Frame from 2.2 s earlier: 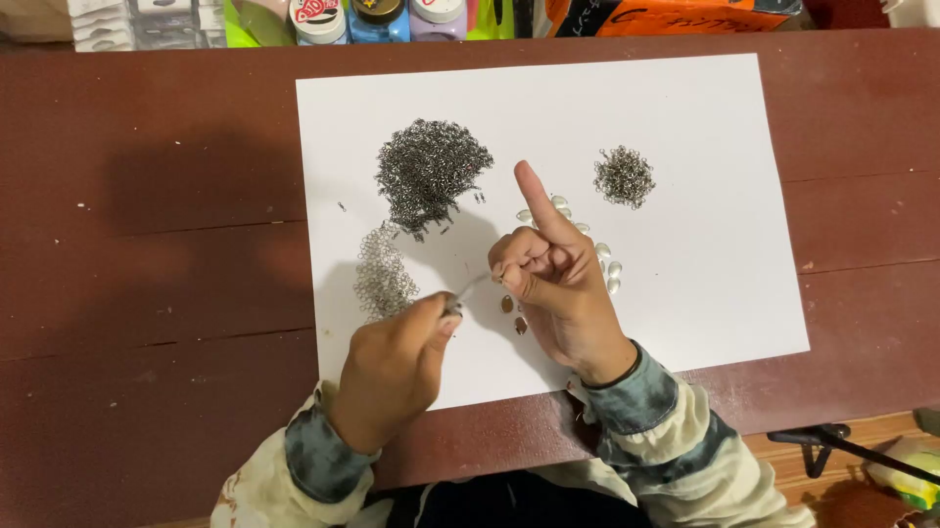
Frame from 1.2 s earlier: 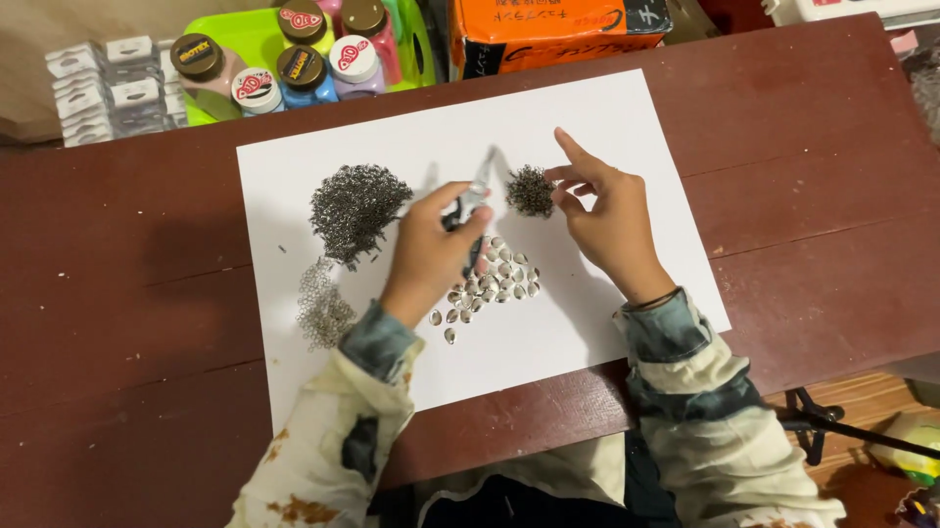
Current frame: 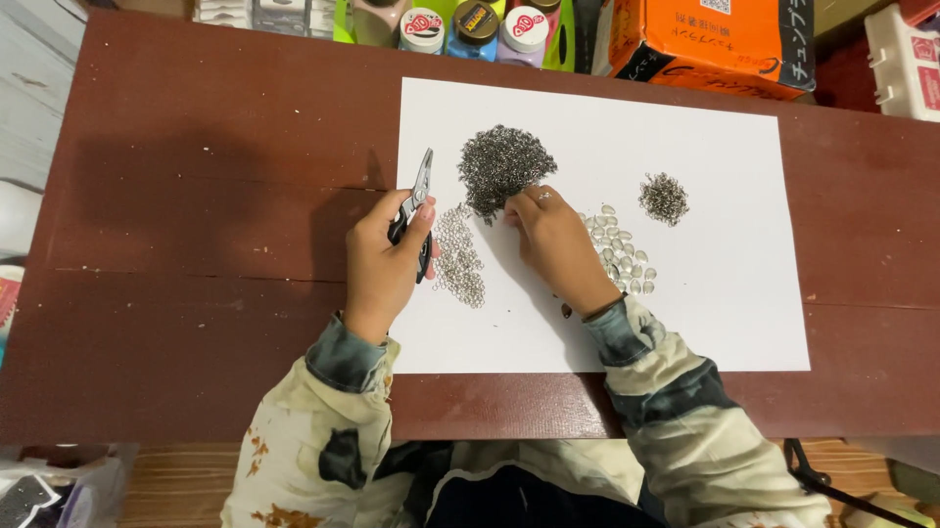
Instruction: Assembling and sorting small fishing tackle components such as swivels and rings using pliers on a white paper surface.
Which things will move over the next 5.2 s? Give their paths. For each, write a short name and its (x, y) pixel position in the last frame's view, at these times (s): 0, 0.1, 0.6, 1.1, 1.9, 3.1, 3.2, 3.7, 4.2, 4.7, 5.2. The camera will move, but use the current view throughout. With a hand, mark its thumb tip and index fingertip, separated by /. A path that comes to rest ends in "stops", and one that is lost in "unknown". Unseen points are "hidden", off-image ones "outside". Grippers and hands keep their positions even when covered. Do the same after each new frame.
black-handled pliers: (416, 210) (417, 207) (417, 208) (415, 210) (482, 251) (500, 270) (503, 272) (507, 269) (508, 271) stops
small metal split ring: hidden hidden hidden hidden (521, 216) (533, 239) (537, 241) stops
left hand: (428, 206)/(432, 204) (430, 205)/(434, 204) (427, 204)/(433, 203) (426, 206)/(432, 204) (482, 256)/(489, 244) (498, 284)/(499, 269) (500, 287)/(503, 272) (504, 284)/(507, 268) (505, 283)/(506, 271) (503, 280)/(515, 293) (506, 286)/(511, 287)
right hand: (510, 220)/(512, 219) (506, 216)/(506, 216) (485, 230)/(482, 231) (477, 240)/(474, 238) (519, 223)/(518, 225) (532, 238)/(533, 236) (532, 241)/(535, 239) (537, 236)/(540, 236) (540, 236)/(545, 234) (531, 242)/(533, 232) (537, 241)/(537, 237)

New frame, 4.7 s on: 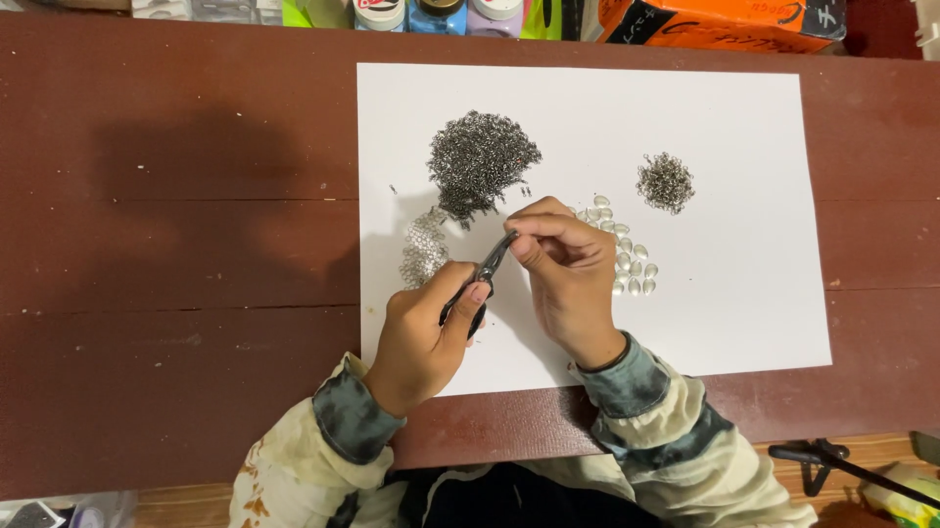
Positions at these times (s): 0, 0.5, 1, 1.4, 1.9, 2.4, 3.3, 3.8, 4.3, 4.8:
small metal split ring: (514, 233) (519, 238) (519, 238) (519, 242) (520, 244) (521, 247) (524, 246) (531, 247) (525, 248) (520, 245)
right hand: (507, 235)/(508, 223) (512, 234)/(512, 228) (513, 242)/(514, 229) (510, 245)/(517, 232) (512, 248)/(519, 235) (512, 252)/(519, 238) (513, 248)/(517, 236) (518, 247)/(520, 236) (514, 248)/(516, 240) (518, 250)/(525, 232)

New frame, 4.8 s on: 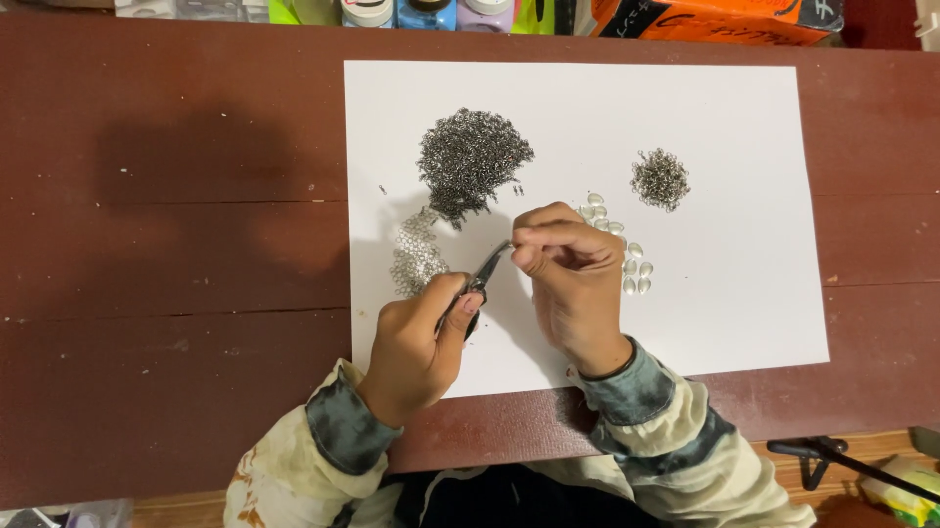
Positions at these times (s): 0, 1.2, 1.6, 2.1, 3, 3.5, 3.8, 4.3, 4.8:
black-handled pliers: (474, 287) (479, 308) (479, 295) (477, 291) (474, 292) (478, 296) (476, 297) (475, 299) (456, 290)
small metal split ring: (513, 245) (520, 257) (525, 257) (526, 262) (524, 261) (527, 263) (522, 263) stops
left hand: (469, 295)/(478, 299) (478, 315)/(488, 342) (469, 301)/(482, 302) (470, 297)/(473, 285) (465, 298)/(466, 285) (474, 304)/(474, 304) (469, 302)/(471, 307) (468, 300)/(474, 314) (454, 296)/(461, 307)
right hand: (511, 250)/(518, 232) (520, 250)/(530, 219) (522, 251)/(539, 178) (526, 251)/(542, 171) (519, 252)/(539, 165) (522, 257)/(542, 157) (519, 256)/(543, 156) (517, 254)/(546, 151) (517, 258)/(552, 153)

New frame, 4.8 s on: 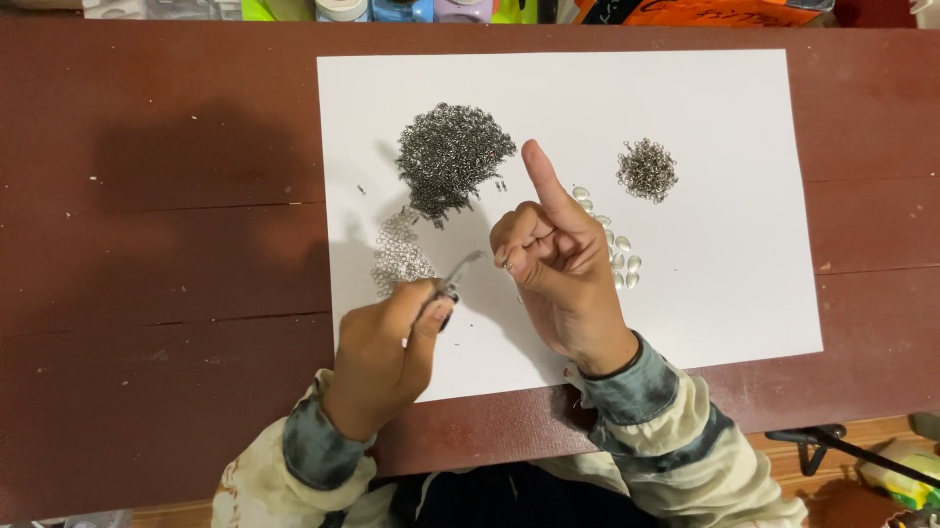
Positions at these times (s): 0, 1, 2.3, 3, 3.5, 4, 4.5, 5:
black-handled pliers: (442, 292) (380, 247) (379, 221) (371, 220) (371, 222) (398, 239) (454, 271) (457, 278)
left hand: (439, 298)/(448, 309) (379, 254)/(395, 263) (374, 228)/(385, 233) (369, 230)/(384, 237) (369, 232)/(385, 240) (401, 247)/(414, 238) (449, 289)/(456, 265) (454, 296)/(457, 270)
right hand: (502, 258)/(535, 150) (497, 219)/(493, 223) (436, 214)/(437, 208) (443, 255)/(439, 255) (440, 263)/(444, 263) (457, 237)/(457, 239) (498, 226)/(500, 229) (495, 239)/(499, 243)

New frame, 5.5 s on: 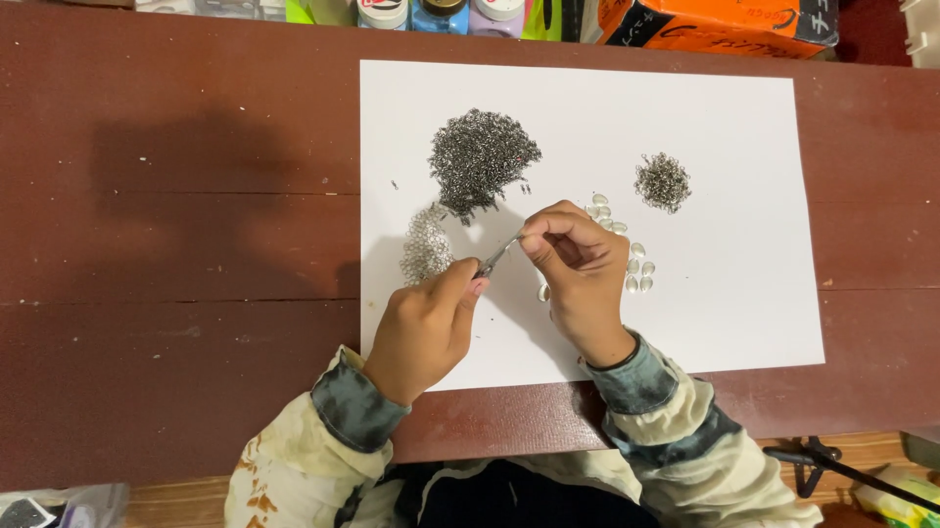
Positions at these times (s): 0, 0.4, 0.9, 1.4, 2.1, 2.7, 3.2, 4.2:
left hand: (483, 283)/(485, 268) (478, 285)/(487, 295) (478, 287)/(485, 289) (478, 290)/(487, 290) (480, 290)/(488, 285) (472, 287)/(478, 294) (471, 284)/(479, 294) (477, 291)/(486, 315)
right hand: (519, 231)/(523, 232) (522, 236)/(526, 233) (516, 239)/(518, 238) (516, 237)/(518, 236) (518, 239)/(517, 240) (524, 233)/(521, 231) (519, 231)/(523, 233) (526, 235)/(541, 198)

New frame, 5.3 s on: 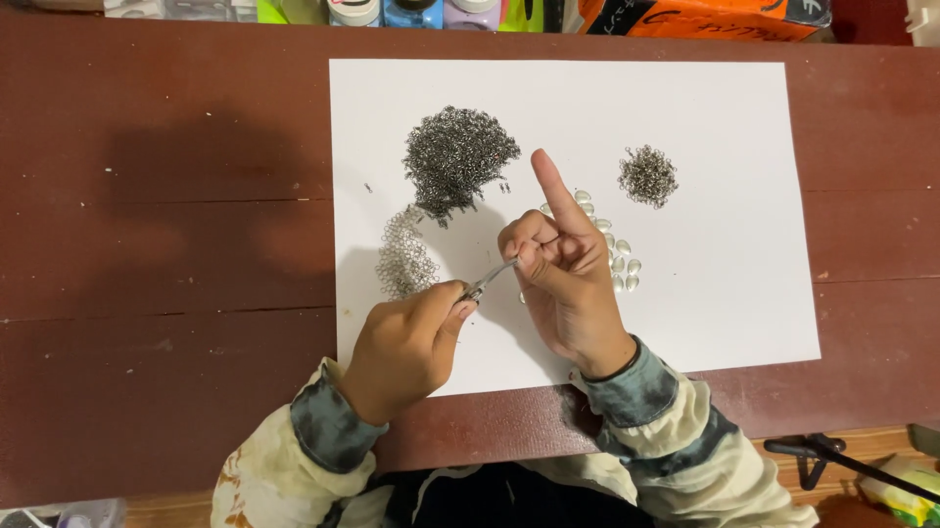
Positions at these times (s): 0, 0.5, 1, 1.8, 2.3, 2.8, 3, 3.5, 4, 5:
black-handled pliers: (472, 293) (469, 295) (466, 293) (618, 219) (624, 175) (384, 201) (371, 212) (373, 216) (400, 234) (461, 270)
small swivel with ring: (519, 258) (516, 257) (510, 256) (682, 149) hidden hidden hidden hidden hidden hidden
small metal split ring: hidden hidden hidden hidden hidden hidden hidden hidden (462, 232) (502, 222)
left hand: (461, 298)/(466, 297) (461, 302)/(468, 308) (460, 298)/(462, 308) (630, 215)/(639, 209) (650, 172)/(646, 150) (409, 195)/(407, 179) (390, 204)/(392, 193) (394, 212)/(398, 203) (400, 224)/(422, 223) (459, 282)/(465, 260)
right hand: (514, 249)/(544, 161) (514, 248)/(546, 159) (511, 250)/(551, 157) (644, 196)/(734, 105) (691, 173)/(733, 107) (477, 270)/(465, 256) (457, 262)/(447, 252) (452, 255)/(447, 252) (461, 233)/(459, 232) (504, 228)/(510, 205)

